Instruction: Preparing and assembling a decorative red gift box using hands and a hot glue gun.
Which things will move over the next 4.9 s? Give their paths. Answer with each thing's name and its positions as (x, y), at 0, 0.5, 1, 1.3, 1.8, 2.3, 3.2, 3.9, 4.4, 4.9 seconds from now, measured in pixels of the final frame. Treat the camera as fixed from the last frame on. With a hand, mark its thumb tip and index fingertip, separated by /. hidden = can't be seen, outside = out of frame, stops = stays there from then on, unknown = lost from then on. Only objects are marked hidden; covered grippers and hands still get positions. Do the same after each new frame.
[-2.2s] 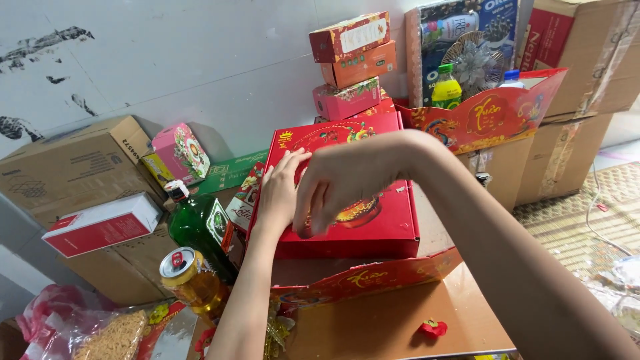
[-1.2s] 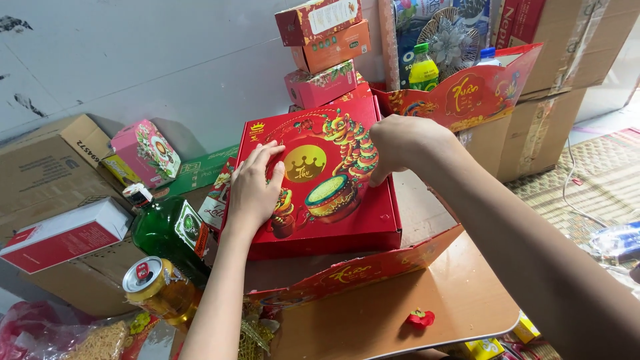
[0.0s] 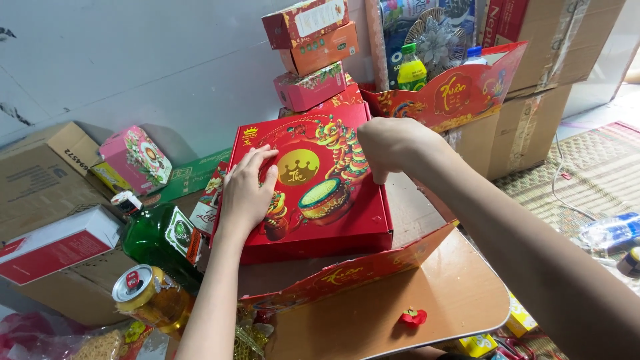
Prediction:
small white paper scrap: hidden hidden (398, 181) (392, 165) (323, 292) hidden hidden hidden hidden hidden
right hand: (384, 182)/(383, 164) (385, 178)/(372, 176) (401, 181)/(395, 179) (394, 172)/(395, 156) (337, 280)/(331, 289) (337, 306)/(329, 302) (384, 218)/(386, 215) (377, 213)/(376, 210) (372, 222)/(373, 220) (354, 266)/(359, 262)

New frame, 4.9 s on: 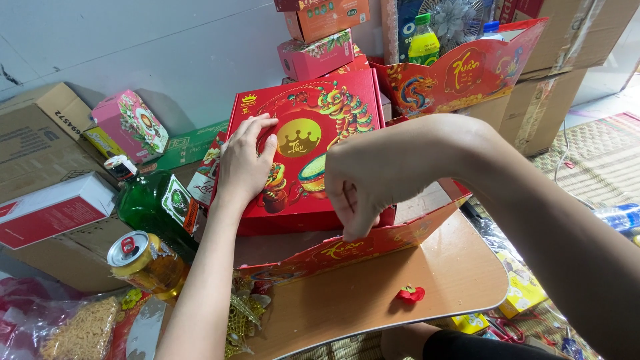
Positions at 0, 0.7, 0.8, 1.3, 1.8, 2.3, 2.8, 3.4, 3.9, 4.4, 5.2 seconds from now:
right hand: (359, 237)/(365, 234) (431, 152)/(422, 145) (430, 165)/(421, 155) (426, 169)/(424, 158) (421, 167)/(421, 161) (433, 167)/(426, 162) (408, 182)/(416, 131) (430, 171)/(425, 156) (430, 163)/(423, 147) (429, 169)/(441, 151) (433, 162)/(431, 153)

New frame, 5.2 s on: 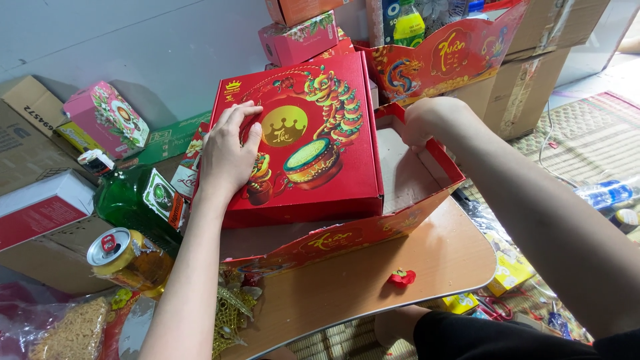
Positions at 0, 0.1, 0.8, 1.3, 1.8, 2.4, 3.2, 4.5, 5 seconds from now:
right hand: (421, 144)/(419, 135) (423, 147)/(419, 136) (416, 151)/(419, 134) (419, 154)/(419, 136) (413, 145)/(413, 129) (413, 142)/(419, 135) (410, 136)/(420, 126) (403, 126)/(412, 119) (420, 143)/(413, 136)

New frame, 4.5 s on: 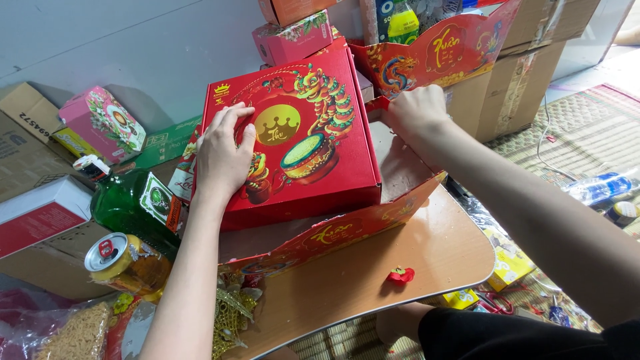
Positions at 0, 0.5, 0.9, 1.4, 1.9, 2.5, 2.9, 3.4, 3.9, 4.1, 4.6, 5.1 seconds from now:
red gift box with lion dance art: (287, 142) (287, 142) (287, 142) (287, 142) (287, 142) (287, 142) (287, 142) (287, 142) (287, 142) (288, 138) (268, 75) (260, 81)
left hand: (248, 125)/(253, 110) (248, 126)/(253, 111) (248, 125)/(253, 110) (248, 126)/(252, 111) (249, 126)/(254, 111) (249, 125)/(249, 111) (249, 125)/(253, 109) (249, 125)/(252, 110) (245, 125)/(249, 109) (209, 126)/(199, 108) (190, 98)/(186, 96) (209, 122)/(170, 101)
right hand: (395, 124)/(405, 117) (413, 141)/(406, 134) (410, 150)/(401, 144) (394, 130)/(392, 125) (393, 134)/(396, 123) (437, 97)/(430, 66) (406, 179)/(403, 163) (403, 178)/(407, 165) (398, 122)/(400, 125) (350, 83)/(363, 112) (343, 43)/(345, 45) (338, 49)/(347, 6)

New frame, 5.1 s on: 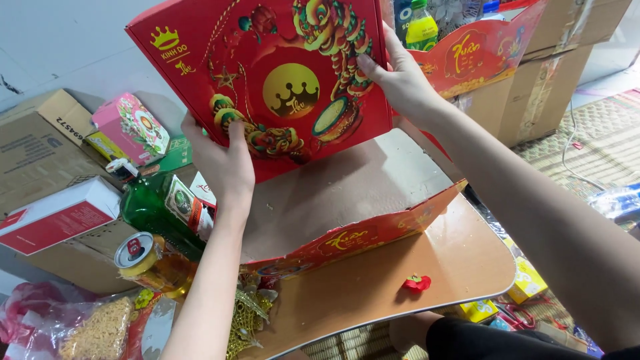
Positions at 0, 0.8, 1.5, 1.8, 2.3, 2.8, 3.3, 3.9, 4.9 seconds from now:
red gift box with lion dance art: (285, 88) (294, 109) (289, 109) (292, 108) (296, 108) (292, 109) (293, 107) (293, 103) (292, 111)
left hand: (234, 126)/(199, 106) (189, 125)/(214, 118) (187, 120)/(225, 104) (188, 121)/(228, 108) (194, 123)/(231, 103) (193, 125)/(230, 108) (191, 124)/(232, 111) (195, 123)/(227, 105) (194, 128)/(228, 114)
right hand: (360, 58)/(370, 17) (385, 60)/(377, 52) (383, 68)/(365, 59) (386, 69)/(369, 63) (398, 64)/(376, 57) (391, 64)/(364, 64) (392, 64)/(366, 77) (388, 60)/(375, 65) (385, 62)/(358, 69)

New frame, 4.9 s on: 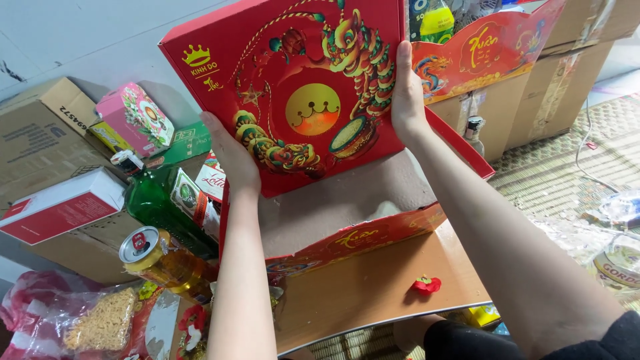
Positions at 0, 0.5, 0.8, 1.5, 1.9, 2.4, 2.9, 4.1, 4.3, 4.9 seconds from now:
red gift box with lion dance art: (305, 102) (303, 90) (311, 84) (304, 75) (306, 77) (309, 76) (312, 79) (308, 83) (311, 79) (321, 84)
left hand: (203, 119)/(237, 104) (186, 58)/(144, 19) outside (328, 13)/outside (330, 14)/outside (330, 15)/outside (318, 27)/outside (337, 11)/outside (345, 14)/outside (338, 18)/outside
right hand: (406, 51)/(373, 58) (406, 42)/(375, 51) (407, 42)/(374, 50) (408, 44)/(372, 52) (401, 43)/(370, 53) (394, 5)/(367, 25) (389, 13)/(369, 27) (390, 28)/(367, 37) (392, 28)/(368, 35) (424, 61)/(411, 51)

